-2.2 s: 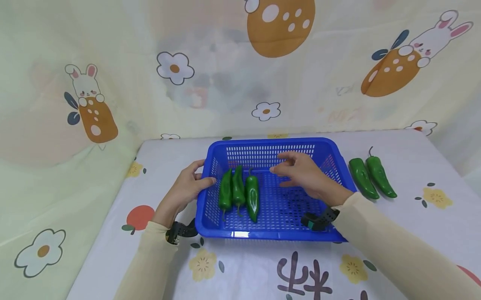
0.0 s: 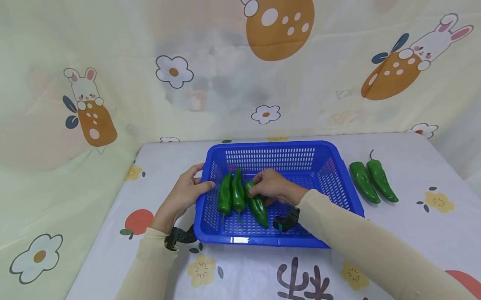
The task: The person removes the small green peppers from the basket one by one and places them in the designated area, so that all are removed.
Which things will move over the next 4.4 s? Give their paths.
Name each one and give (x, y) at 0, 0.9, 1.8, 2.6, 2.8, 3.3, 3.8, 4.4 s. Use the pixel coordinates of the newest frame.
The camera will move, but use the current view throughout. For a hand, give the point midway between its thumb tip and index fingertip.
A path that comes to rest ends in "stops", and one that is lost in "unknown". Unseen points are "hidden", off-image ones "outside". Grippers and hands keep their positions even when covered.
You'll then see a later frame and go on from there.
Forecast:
green pepper: (256, 204) (261, 203) (276, 192) (300, 182) (306, 180) (323, 175) (351, 166) (376, 165)
right hand: (257, 190) (262, 187) (277, 175) (300, 164) (306, 163) (323, 158) (351, 147) (378, 144)

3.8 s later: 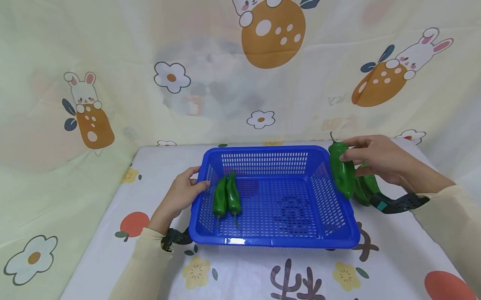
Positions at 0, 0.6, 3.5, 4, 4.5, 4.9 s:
green pepper: (342, 169) (367, 168) (385, 180) stops
right hand: (342, 150) (367, 148) (390, 170) unknown

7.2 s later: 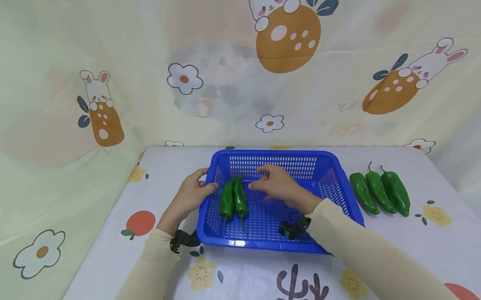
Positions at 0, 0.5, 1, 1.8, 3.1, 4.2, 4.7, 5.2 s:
green pepper: (240, 197) (240, 197) (240, 198) (245, 198) (262, 188) (291, 186) (306, 187) (326, 189)
right hand: (260, 178) (251, 185) (245, 192) (251, 193) (268, 184) (297, 180) (312, 181) (332, 183)

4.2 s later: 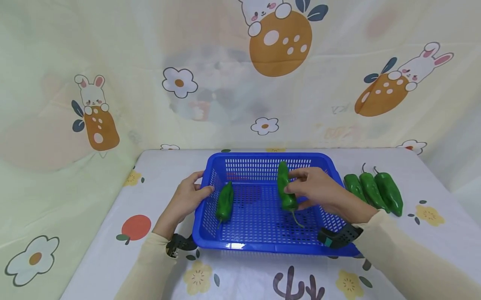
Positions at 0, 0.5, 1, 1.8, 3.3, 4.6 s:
green pepper: (286, 187) (301, 188) (320, 190) (345, 198) (379, 231) (375, 242)
right hand: (291, 181) (307, 182) (326, 184) (350, 192) (386, 221) (377, 234)

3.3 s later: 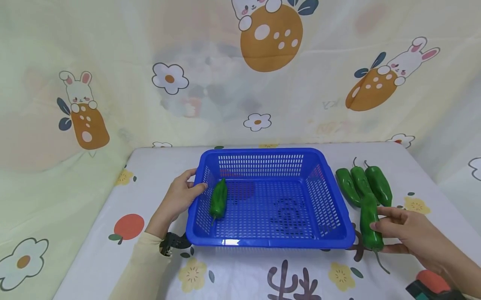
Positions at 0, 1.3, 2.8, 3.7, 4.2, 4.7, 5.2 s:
green pepper: (370, 223) (366, 235) (355, 215) stops
right hand: (376, 213) (368, 227) (369, 196) (265, 174) (243, 177) (232, 181) (227, 188)

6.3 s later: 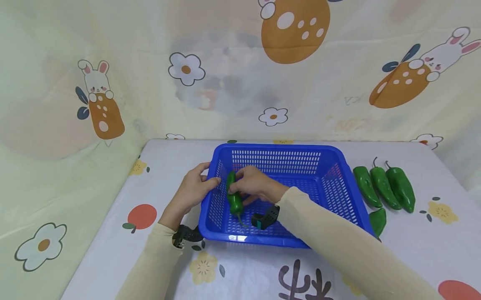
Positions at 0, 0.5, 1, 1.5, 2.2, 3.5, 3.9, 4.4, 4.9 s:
green pepper: (234, 194) (241, 191) (254, 189) (266, 189) (279, 188) (314, 190) (325, 192) (341, 195) (356, 200)
right hand: (238, 185) (247, 181) (259, 178) (270, 178) (284, 176) (319, 175) (331, 176) (347, 179) (361, 184)

